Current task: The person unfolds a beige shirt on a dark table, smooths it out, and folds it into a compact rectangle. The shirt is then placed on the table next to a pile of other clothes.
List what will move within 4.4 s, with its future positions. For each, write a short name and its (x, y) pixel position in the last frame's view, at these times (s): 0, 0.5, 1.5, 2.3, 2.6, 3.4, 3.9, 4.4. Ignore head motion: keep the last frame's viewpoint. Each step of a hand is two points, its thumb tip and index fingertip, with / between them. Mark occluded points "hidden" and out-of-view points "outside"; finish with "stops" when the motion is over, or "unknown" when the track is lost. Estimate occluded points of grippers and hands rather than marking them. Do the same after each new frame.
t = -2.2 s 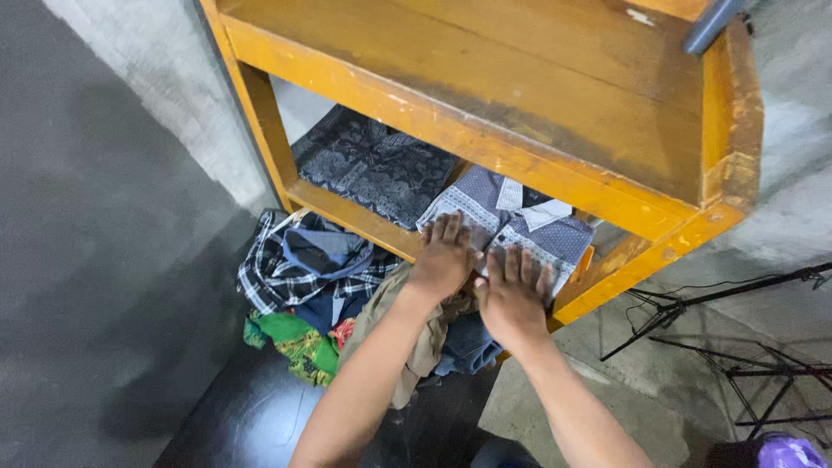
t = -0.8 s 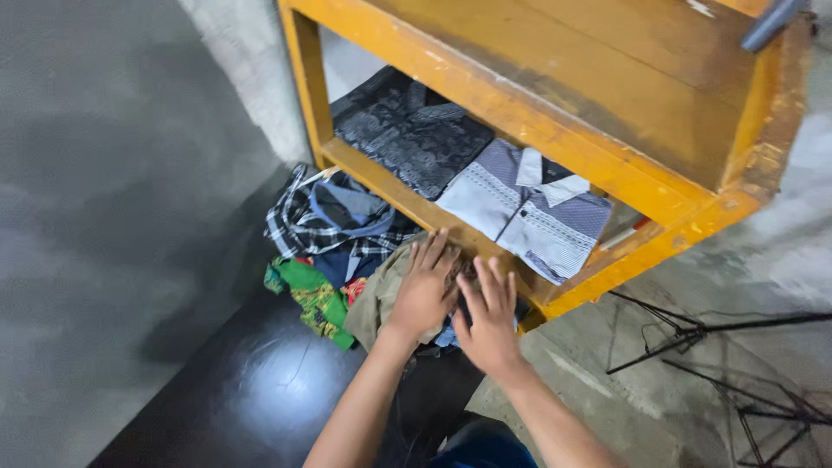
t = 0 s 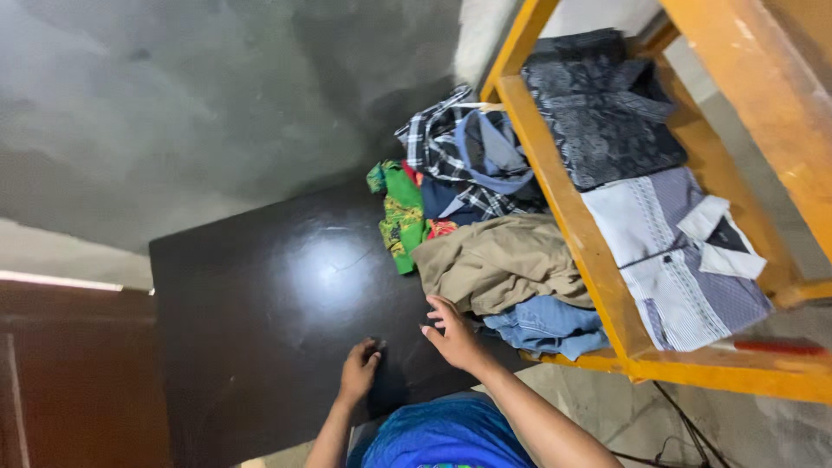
beige short-sleeved shirt: (504, 263) (460, 279) (376, 333) (336, 320) (305, 322) (351, 304) (257, 335) (254, 334)
left hand: (377, 351)/(373, 339) (369, 369)/(362, 359) (361, 349)/(362, 353) (338, 344)/(284, 320) (403, 344)/(367, 280) (347, 323)/(358, 318) (220, 356)/(228, 341) (307, 361)/(292, 350)
right hand: (425, 329)/(429, 296) (491, 265)/(499, 246) (393, 351)/(389, 321) (448, 294)/(437, 278) (407, 302)/(396, 288) (499, 298)/(516, 268) (512, 272)/(552, 245) (443, 312)/(465, 284)

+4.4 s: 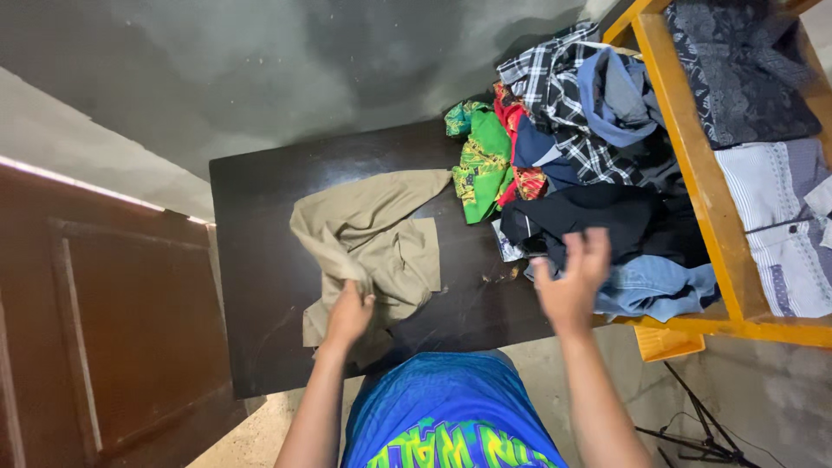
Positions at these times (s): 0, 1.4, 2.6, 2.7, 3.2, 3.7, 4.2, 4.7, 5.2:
beige short-sleeved shirt: (368, 250) (315, 315) (343, 259) (328, 246) (326, 262) (343, 291) (373, 290) (300, 288) (292, 294)
left hand: (372, 297)/(356, 285) (245, 331)/(236, 323) (213, 311)/(232, 295) (159, 351)/(181, 318) (166, 352)/(170, 344) (330, 427)/(324, 429) (322, 395)/(337, 365) (253, 325)/(262, 315) (183, 344)/(160, 311)
right hand: (535, 262)/(568, 235) (392, 318)/(381, 302) (491, 185)/(486, 160) (491, 181)/(490, 148) (516, 247)/(459, 224) (414, 276)/(402, 279) (443, 212)/(431, 205) (313, 348)/(299, 336) (447, 306)/(438, 280)

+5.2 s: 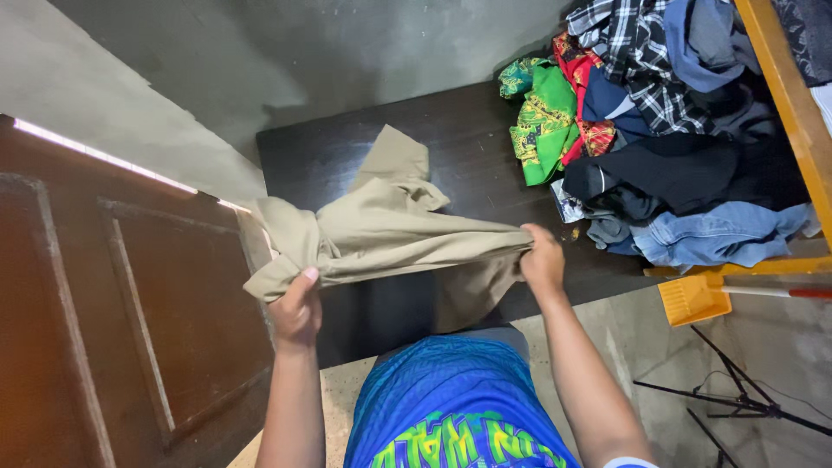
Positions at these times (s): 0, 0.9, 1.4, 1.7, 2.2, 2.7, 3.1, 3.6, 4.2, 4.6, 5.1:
beige short-sleeved shirt: (397, 234) (415, 244) (342, 161) (395, 199) (398, 221) (396, 219) (397, 207) (391, 198) (392, 210) (395, 234) (393, 225)
left hand: (308, 276)/(285, 244) (290, 222)/(292, 211) (258, 265)/(251, 234) (326, 320)/(334, 328) (357, 302)/(344, 281) (383, 323)/(361, 292) (384, 285)/(357, 249) (374, 253)/(355, 217) (359, 308)/(330, 284) (355, 355)/(328, 327) (346, 320)/(320, 301)
right hand: (534, 251)/(524, 226) (531, 225)/(521, 208) (535, 201)/(532, 195) (517, 270)/(519, 267) (465, 283)/(468, 260) (483, 282)/(493, 254) (469, 259)/(491, 232) (463, 229)/(487, 203) (480, 247)/(500, 218) (490, 283)/(506, 257) (489, 261)/(502, 231)

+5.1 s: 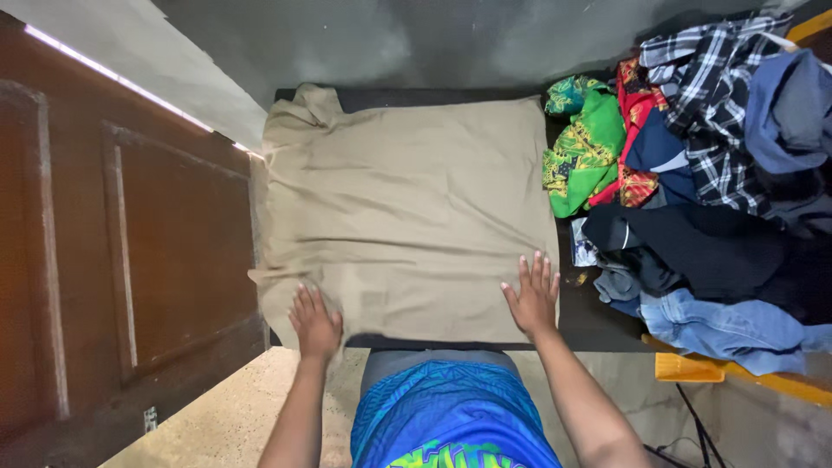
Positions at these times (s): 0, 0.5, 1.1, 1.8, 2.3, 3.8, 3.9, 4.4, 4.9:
beige short-sleeved shirt: (410, 224) (410, 235) (415, 240) (416, 238) (418, 238) (420, 238) (420, 239) (417, 233) (400, 238)
left hand: (338, 312)/(314, 286) (341, 307)/(326, 298) (376, 304)/(370, 276) (337, 306)/(323, 290) (358, 333)/(357, 301) (309, 322)/(290, 296) (312, 315)/(295, 289) (375, 313)/(376, 292) (338, 269)/(340, 257)
right hand: (503, 286)/(524, 258) (492, 291)/(509, 262) (434, 314)/(429, 283) (465, 288)/(493, 261) (438, 318)/(446, 283) (501, 305)/(536, 284) (490, 296)/(527, 278) (408, 303)/(418, 270) (469, 286)/(495, 264)

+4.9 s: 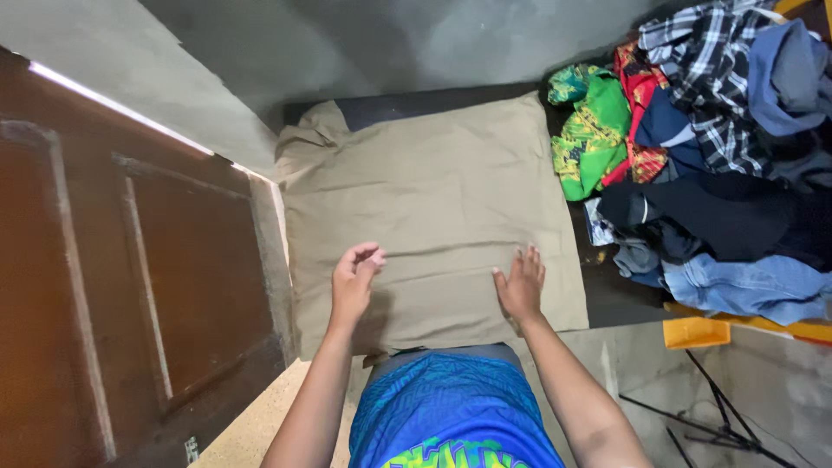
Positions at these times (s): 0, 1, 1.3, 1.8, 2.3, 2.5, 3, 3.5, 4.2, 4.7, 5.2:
beige short-sleeved shirt: (429, 227) (436, 227) (431, 227) (433, 239) (435, 251) (432, 248) (446, 273) (447, 277) (448, 276) (439, 276) (432, 264)
left hand: (377, 257)/(377, 246) (430, 264)/(414, 244) (407, 294)/(396, 260) (367, 322)/(351, 294) (394, 292)/(374, 254) (398, 294)/(378, 257) (370, 279)/(365, 270) (343, 223)/(321, 232) (323, 195)/(315, 183) (380, 271)/(347, 242) (369, 242)/(339, 207)
right hand: (496, 271)/(519, 248) (462, 280)/(470, 249) (441, 279)/(442, 247) (517, 289)/(530, 262) (446, 282)/(452, 250) (449, 276)/(458, 243) (473, 310)/(479, 289) (474, 295)/(481, 295) (474, 294)/(482, 294) (489, 259)/(504, 231) (481, 246)/(497, 206)

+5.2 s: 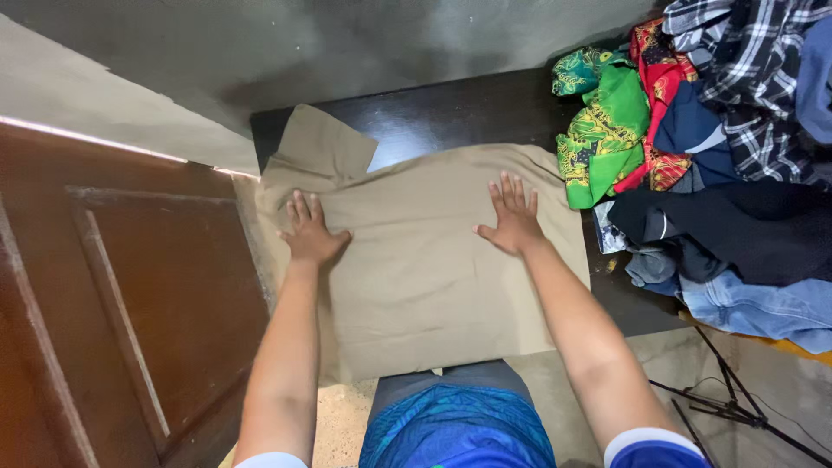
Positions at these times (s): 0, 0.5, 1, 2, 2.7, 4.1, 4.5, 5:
beige short-sleeved shirt: (422, 254) (421, 236) (427, 222) (428, 208) (426, 203) (441, 219) stops
left hand: (352, 233)/(314, 196) (358, 231)/(338, 205) (361, 277)/(337, 253) (408, 263)/(389, 233) (362, 284)/(334, 256) (364, 343)/(362, 333) (351, 296)/(346, 263) (341, 307)/(305, 277)
right hand: (476, 231)/(493, 183) (461, 203)/(468, 166) (508, 259)/(524, 226) (454, 250)/(471, 213) (563, 259)/(586, 230) (582, 303)/(585, 297) (487, 293)/(496, 261) (533, 300)/(559, 269)

